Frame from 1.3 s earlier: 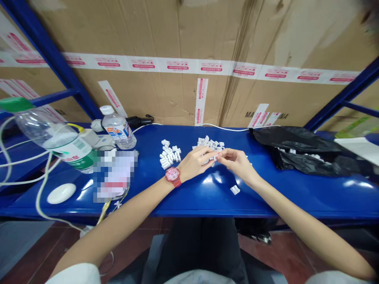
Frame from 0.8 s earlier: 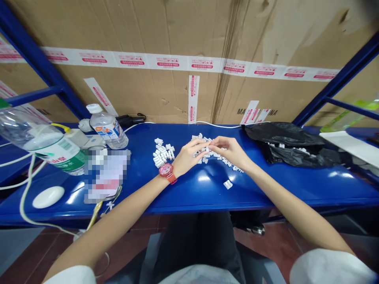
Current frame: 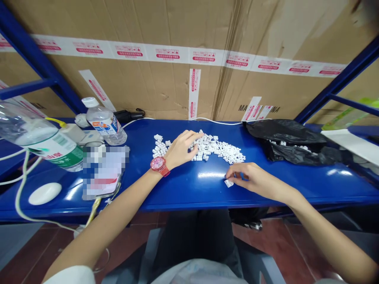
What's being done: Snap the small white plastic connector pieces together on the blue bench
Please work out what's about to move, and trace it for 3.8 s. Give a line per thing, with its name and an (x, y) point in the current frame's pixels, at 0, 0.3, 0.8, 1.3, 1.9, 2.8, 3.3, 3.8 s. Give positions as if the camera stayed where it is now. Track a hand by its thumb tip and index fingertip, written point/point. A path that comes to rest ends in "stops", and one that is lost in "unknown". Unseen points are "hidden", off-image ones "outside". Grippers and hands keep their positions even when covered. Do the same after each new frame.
small white plastic connector: (229, 182) (224, 177) (213, 153) (208, 140) (209, 143) hidden hidden hidden
left hand: (197, 144)/(205, 136) (220, 170)/(216, 158) (215, 156)/(214, 154) (207, 147)/(209, 142) (209, 148)/(209, 145) (203, 144)/(204, 142) (212, 156)/(202, 161) (203, 147)/(203, 146)
right hand: (229, 180)/(228, 184) (226, 179)/(225, 179) (213, 155)/(213, 155) (213, 145)/(212, 140) (208, 145)/(208, 145) (200, 131)/(197, 132) unknown

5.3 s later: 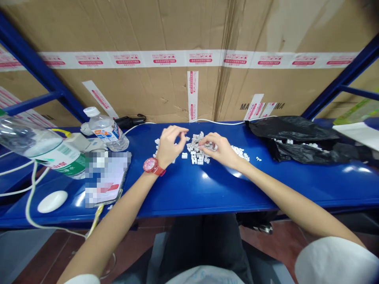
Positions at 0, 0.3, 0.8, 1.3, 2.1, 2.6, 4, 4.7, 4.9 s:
small white plastic connector: (185, 155) (184, 156) (201, 139) (202, 142) hidden hidden hidden hidden hidden
small white plastic connector: hidden hidden hidden hidden hidden (178, 150) (199, 143) hidden hidden
left hand: (185, 134)/(189, 134) (178, 132)/(184, 131) (202, 144)/(202, 141) (203, 147)/(201, 145) (181, 137)/(188, 129) (162, 133)/(172, 121) (202, 148)/(200, 143) (160, 131)/(170, 122) (175, 130)/(178, 122)
right hand: (199, 147)/(200, 148) (185, 156)/(184, 154) (202, 142)/(204, 141) (218, 148)/(220, 143) (213, 145)/(213, 144) (181, 146)/(176, 148) (198, 147)/(201, 147) (177, 154)/(171, 156) (178, 144)/(180, 144)

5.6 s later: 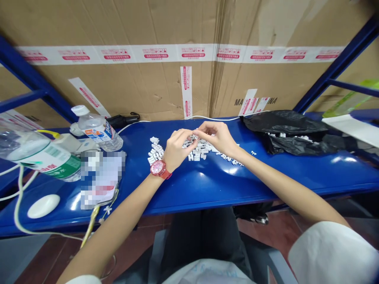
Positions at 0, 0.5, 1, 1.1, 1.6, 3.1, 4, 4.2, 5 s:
left hand: (197, 139)/(196, 136) (199, 141)/(201, 132) (191, 140)/(191, 134) (185, 135)/(186, 129) (162, 118)/(167, 115) (205, 149)/(206, 143) (136, 117)/(143, 107) (133, 119)/(139, 108) (194, 143)/(195, 141)
right hand: (192, 131)/(198, 137) (201, 140)/(205, 142) (222, 149)/(226, 146) (213, 153)/(215, 148) (172, 150)/(174, 148) (202, 147)/(207, 147) (169, 139)/(161, 138) (152, 140)/(148, 140) (197, 153)/(197, 150)

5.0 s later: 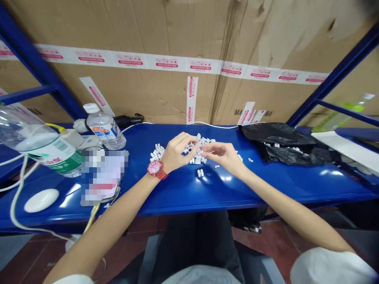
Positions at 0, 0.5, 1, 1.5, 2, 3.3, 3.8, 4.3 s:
small white plastic connector: (200, 173) (200, 173) (200, 172) (204, 144) hidden hidden hidden hidden
left hand: (198, 146)/(199, 144) (200, 147)/(199, 145) (186, 141)/(191, 136) (205, 151)/(205, 147) (184, 133)/(181, 134) (187, 136)/(184, 127) (185, 137)/(183, 137) (181, 143)/(181, 147)
right hand: (200, 155)/(199, 153) (212, 144)/(212, 143) (204, 170)/(202, 164) (201, 146)/(203, 146) (209, 154)/(208, 150) (184, 127)/(184, 128) (205, 132)/(204, 133) (225, 147)/(219, 146)

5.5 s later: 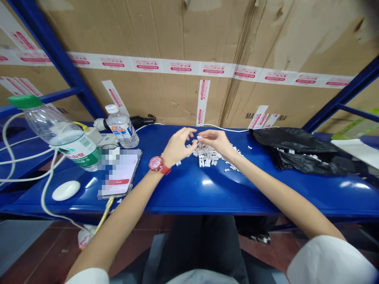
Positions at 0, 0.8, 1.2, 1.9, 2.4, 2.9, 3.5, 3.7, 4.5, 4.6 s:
left hand: (195, 141)/(196, 134) (201, 144)/(200, 142) (192, 139)/(191, 140) (191, 141)/(190, 143) (203, 145)/(205, 136) (206, 145)/(204, 144) (206, 146)/(208, 141) (205, 146)/(207, 141) (198, 140)/(198, 138) (191, 138)/(192, 135)
right hand: (196, 140)/(196, 137) (239, 155)/(238, 154) (187, 164)/(183, 157) (180, 166)/(184, 164) (200, 141)/(202, 141) (206, 143)/(207, 142) (221, 148)/(221, 148) (202, 142)/(205, 144) (237, 139)/(237, 140) (248, 143)/(247, 144)

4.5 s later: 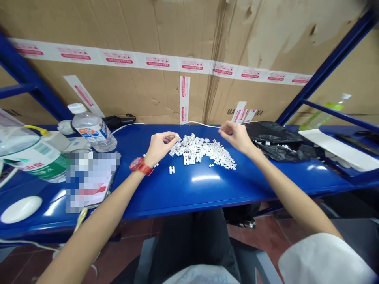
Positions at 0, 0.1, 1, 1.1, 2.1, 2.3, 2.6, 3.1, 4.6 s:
small white plastic connector: (172, 170) (172, 170) (187, 139) (191, 139) hidden hidden hidden hidden hidden
bunch of white plastic connectors: (146, 158) (146, 158) (146, 158) (146, 158) (146, 158) (146, 158) (148, 162) (190, 180) (193, 183)
left hand: (181, 138)/(180, 137) (174, 138)/(175, 135) (187, 144)/(186, 135) (192, 148)/(190, 139) (173, 141)/(176, 138) (146, 121)/(151, 120) (141, 117)/(147, 117) (166, 129)/(171, 127) (196, 152)/(195, 142)
right hand: (218, 135)/(219, 136) (229, 138)/(229, 140) (187, 144)/(187, 143) (190, 141)/(190, 141) (217, 141)/(213, 142) (210, 143)/(208, 145) (149, 172)/(145, 154) (186, 190)/(181, 176) (198, 146)/(197, 149)

